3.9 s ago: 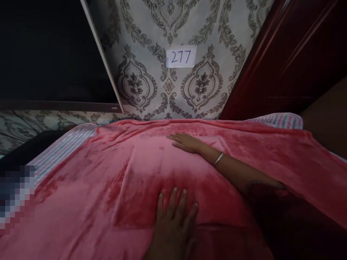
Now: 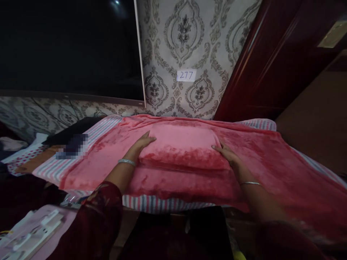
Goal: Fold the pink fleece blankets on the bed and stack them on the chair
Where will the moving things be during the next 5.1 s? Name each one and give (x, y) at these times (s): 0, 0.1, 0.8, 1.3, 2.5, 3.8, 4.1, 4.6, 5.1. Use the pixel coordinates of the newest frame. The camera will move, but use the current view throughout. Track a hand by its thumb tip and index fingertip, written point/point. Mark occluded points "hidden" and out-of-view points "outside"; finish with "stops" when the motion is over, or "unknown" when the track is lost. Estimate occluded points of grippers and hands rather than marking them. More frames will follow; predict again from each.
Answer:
folded pink fleece blanket: (183, 145) (184, 144) (179, 155) hidden hidden (180, 150) stops
left hand: (159, 136)/(156, 128) (158, 133)/(153, 124) (150, 133)/(148, 136) unknown

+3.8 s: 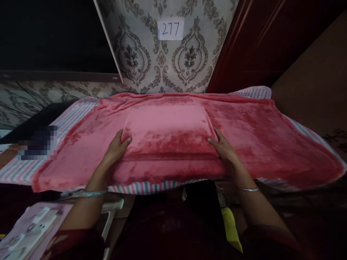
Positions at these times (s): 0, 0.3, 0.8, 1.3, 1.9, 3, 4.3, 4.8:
left hand: (132, 137)/(126, 128) (130, 137)/(127, 129) (164, 153)/(166, 138) (165, 146)/(164, 132) (159, 148)/(157, 135) (183, 171)/(188, 152) (165, 164)/(164, 146) (146, 155)/(143, 141)
right hand: (206, 137)/(209, 125) (208, 137)/(211, 128) (214, 146)/(214, 136) (186, 147)/(184, 133) (180, 155)/(178, 140) (171, 120)/(165, 113) (147, 118)/(144, 111) (132, 135)/(125, 125)

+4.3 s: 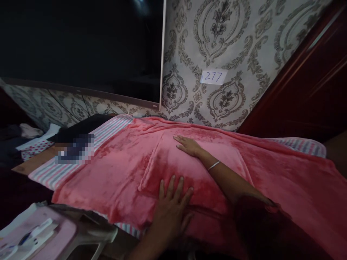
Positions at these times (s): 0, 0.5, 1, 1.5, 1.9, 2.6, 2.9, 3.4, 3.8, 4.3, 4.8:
folded pink fleece blanket: (194, 170) (194, 170) (194, 170) (194, 170) (194, 170) (194, 170) (194, 170) (194, 170) (194, 170) (195, 169) (209, 158)
left hand: (190, 212)/(194, 188) (170, 192)/(171, 175) (165, 191)/(169, 175) (166, 189)/(168, 173) (232, 221)/(233, 193) (224, 217)/(233, 196) (227, 217)/(235, 196) (194, 179)/(193, 163) (174, 173)/(173, 158) (161, 156)/(156, 150) (168, 144)/(162, 126)
right hand: (175, 146)/(173, 137) (159, 162)/(155, 149) (158, 140)/(157, 135) (179, 153)/(176, 143) (208, 162)/(204, 151) (211, 147)/(209, 139) (217, 159)/(218, 148) (233, 176)/(234, 164) (237, 183)/(238, 171) (240, 180)/(245, 170) (267, 153)/(262, 138)

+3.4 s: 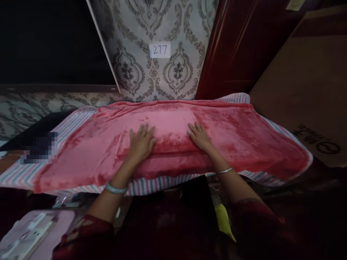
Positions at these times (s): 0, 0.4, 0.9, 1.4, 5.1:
folded pink fleece blanket: (164, 132) (164, 132) (158, 133) (161, 119) hidden
left hand: (155, 139)/(155, 129) (143, 142)/(141, 133) (127, 131)/(124, 130) (126, 117)/(119, 106) unknown
right hand: (187, 131)/(189, 124) (190, 135)/(192, 128) (192, 133)/(197, 126) (199, 106)/(199, 98) unknown

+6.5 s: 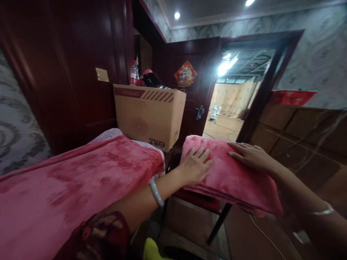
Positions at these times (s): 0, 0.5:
left hand: (211, 174)/(214, 163) outside/(20, 254)
right hand: (229, 152)/(228, 144) outside

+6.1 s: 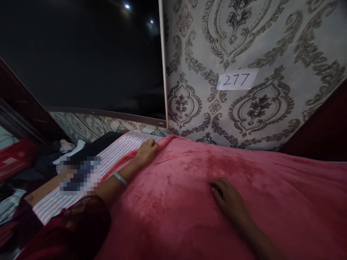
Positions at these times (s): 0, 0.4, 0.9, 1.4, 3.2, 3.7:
large unfolded pink fleece blanket: (217, 202) (218, 204) (226, 196) (227, 199) (227, 199) (241, 213)
left hand: (154, 150)/(157, 148) (157, 148)/(152, 153) (145, 130)/(143, 126) (155, 140)/(155, 136) unknown
right hand: (213, 187)/(207, 185) (213, 187)/(208, 185) (213, 186)/(207, 185) (214, 187)/(207, 184) outside unknown

